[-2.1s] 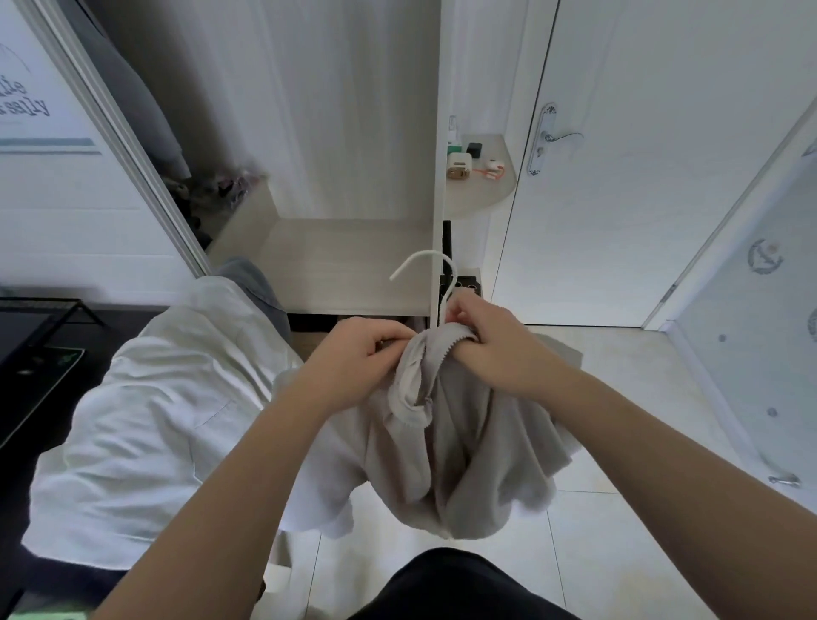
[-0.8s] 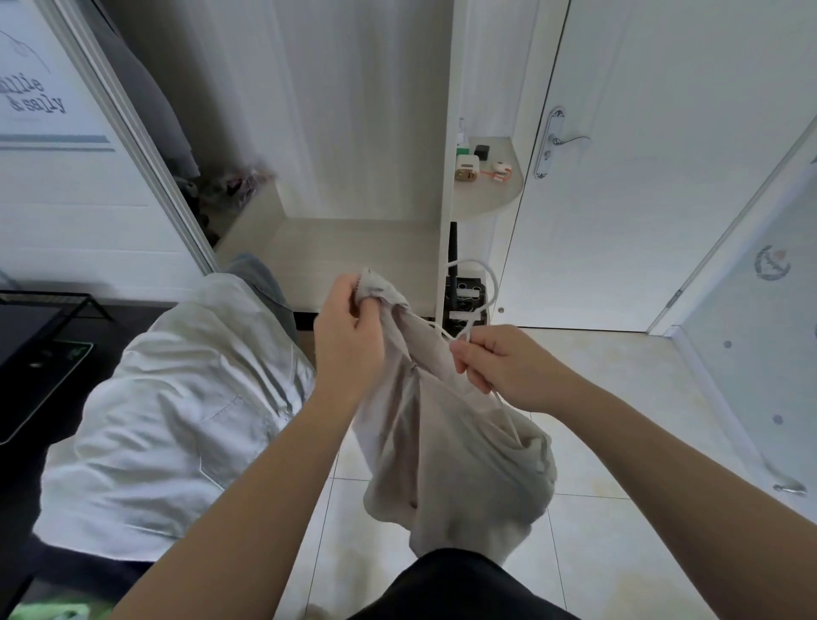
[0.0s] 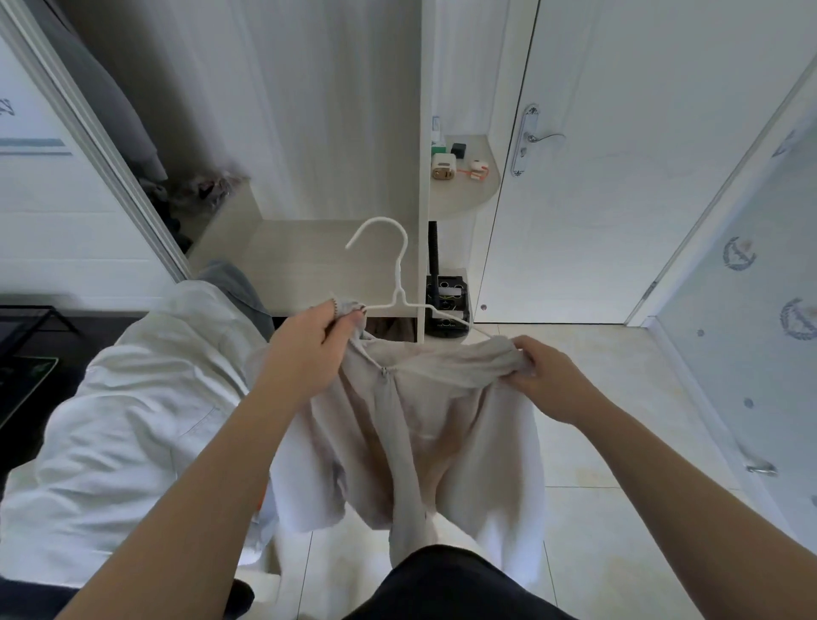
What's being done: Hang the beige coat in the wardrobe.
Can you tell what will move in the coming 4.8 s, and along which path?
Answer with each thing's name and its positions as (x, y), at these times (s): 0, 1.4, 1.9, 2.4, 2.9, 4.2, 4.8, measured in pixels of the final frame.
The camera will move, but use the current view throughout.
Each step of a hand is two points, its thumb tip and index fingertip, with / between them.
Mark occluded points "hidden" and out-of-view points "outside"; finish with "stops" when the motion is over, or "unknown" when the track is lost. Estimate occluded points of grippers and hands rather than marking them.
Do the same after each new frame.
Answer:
beige zip coat: (415, 435) (448, 443) (448, 433) (406, 364) (354, 187) outside outside
white wire hanger: (400, 297) (434, 312) (410, 263) (375, 145) outside outside outside
left hand: (357, 310)/(338, 344) (379, 331)/(390, 326) (362, 273)/(366, 283) (340, 174)/(345, 186) outside outside outside
right hand: (502, 374)/(498, 353) (436, 313)/(461, 332) (444, 277)/(432, 275) (470, 226)/(465, 249) (362, 3)/(354, 23) outside outside

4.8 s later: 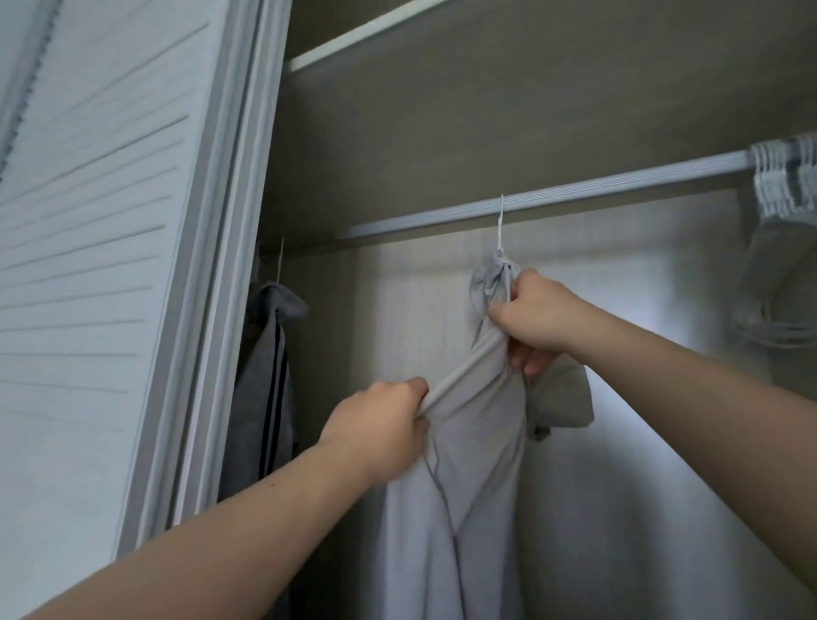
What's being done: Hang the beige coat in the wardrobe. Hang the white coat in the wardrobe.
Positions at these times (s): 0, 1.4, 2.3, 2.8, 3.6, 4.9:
beige zip coat: (472, 460) (286, 451) (280, 541) hidden hidden hidden
white wire hanger: (500, 253) (308, 284) (259, 275) hidden hidden hidden
left hand: (425, 415)/(414, 411) (261, 408)/(256, 405) outside unknown
right hand: (493, 310)/(508, 309) (296, 334)/(292, 327) outside/(58, 387) unknown

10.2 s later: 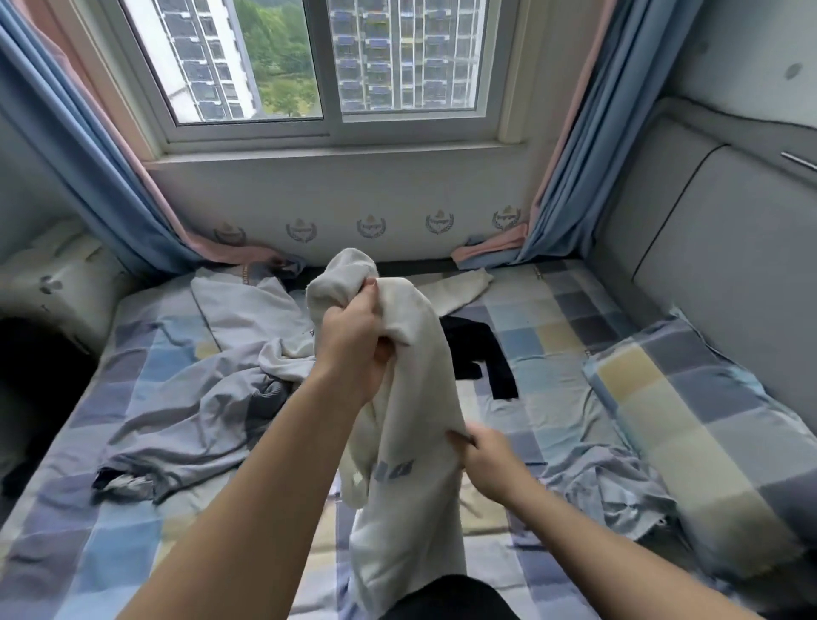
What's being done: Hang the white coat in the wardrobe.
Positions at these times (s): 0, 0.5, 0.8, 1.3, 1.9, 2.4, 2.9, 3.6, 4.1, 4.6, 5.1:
white hooded coat with blue letters: (402, 441) (463, 454) (446, 480) (422, 483) (490, 443) (415, 489) (401, 508) (426, 521) (426, 509) (493, 461) (473, 453)
left hand: (376, 277)/(392, 288) (452, 442)/(442, 437) (382, 367)/(398, 378) (355, 353)/(368, 370) (467, 412)/(467, 398) (408, 371)/(423, 384) (368, 369)/(387, 393) (403, 386)/(412, 399) (386, 380)/(377, 393) (457, 453)/(446, 435) (433, 420)/(448, 432)
right hand: (449, 434)/(442, 445) (452, 306)/(434, 313) (434, 415)/(444, 365) (492, 449)/(488, 460) (467, 318)/(466, 334) (441, 504)/(444, 461) (449, 491)/(438, 497) (432, 506)/(441, 482) (517, 463)/(490, 453) (472, 312)/(460, 316) (478, 309)/(484, 287)

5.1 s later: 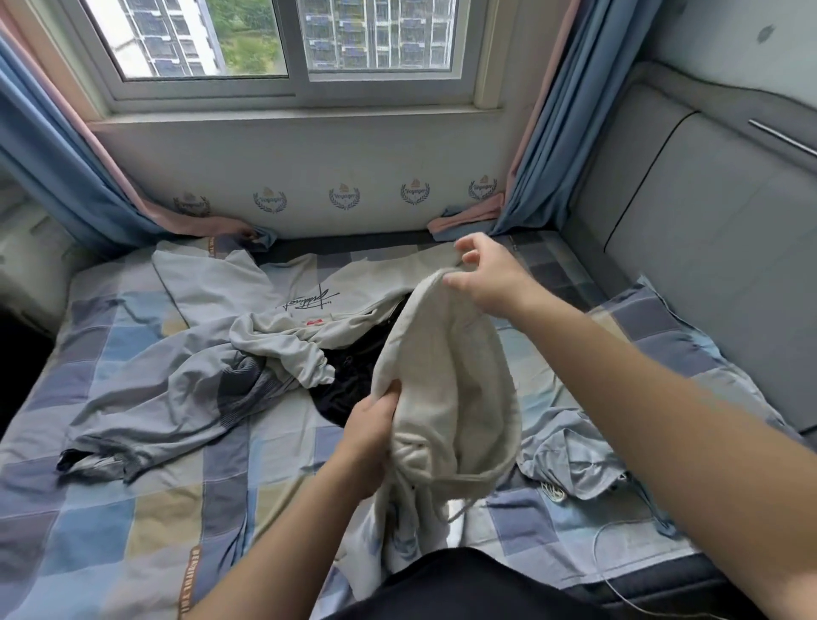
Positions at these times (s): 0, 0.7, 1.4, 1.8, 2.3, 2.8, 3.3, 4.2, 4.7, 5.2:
white hooded coat with blue letters: (440, 415) (403, 450) (394, 456) (405, 467) (406, 454) (454, 452) (493, 453) (411, 544) outside hidden
left hand: (402, 384)/(417, 397) (384, 344)/(401, 362) (356, 349)/(380, 357) (394, 354)/(416, 367) (356, 417)/(339, 414) (452, 448)/(425, 526) (452, 463)/(453, 460) (332, 518)/(317, 513) outside unknown
right hand: (445, 271)/(452, 249) (443, 397)/(454, 423) (506, 503)/(497, 501) (436, 436)/(454, 471) (456, 381)/(443, 391) (511, 375)/(496, 387) (576, 388)/(562, 386) (532, 558)/(518, 551) unknown

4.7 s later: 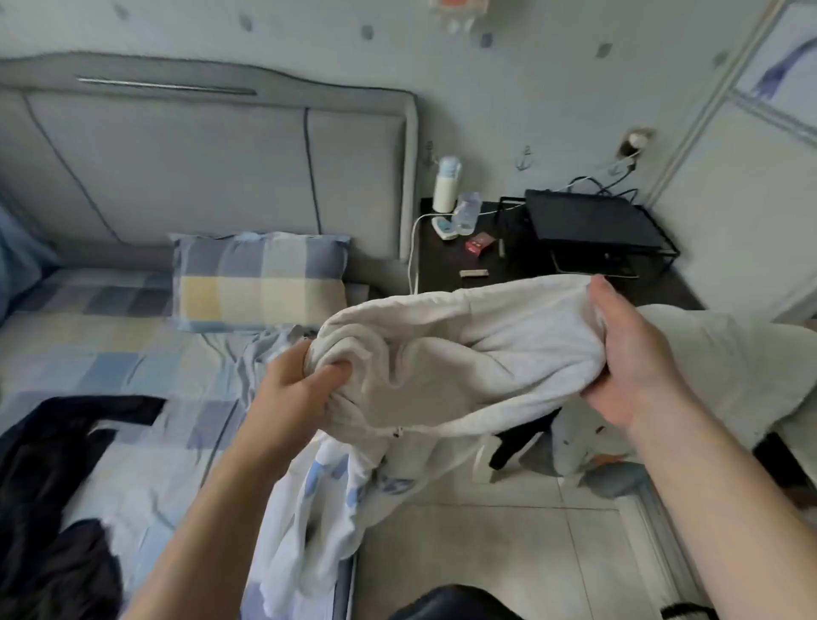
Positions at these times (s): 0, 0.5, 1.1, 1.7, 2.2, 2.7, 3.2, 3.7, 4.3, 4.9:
white hooded coat with blue letters: (415, 409) outside outside hidden hidden hidden hidden outside outside outside
left hand: (343, 368)/(351, 365) outside unknown
right hand: (587, 275)/(556, 292) outside unknown

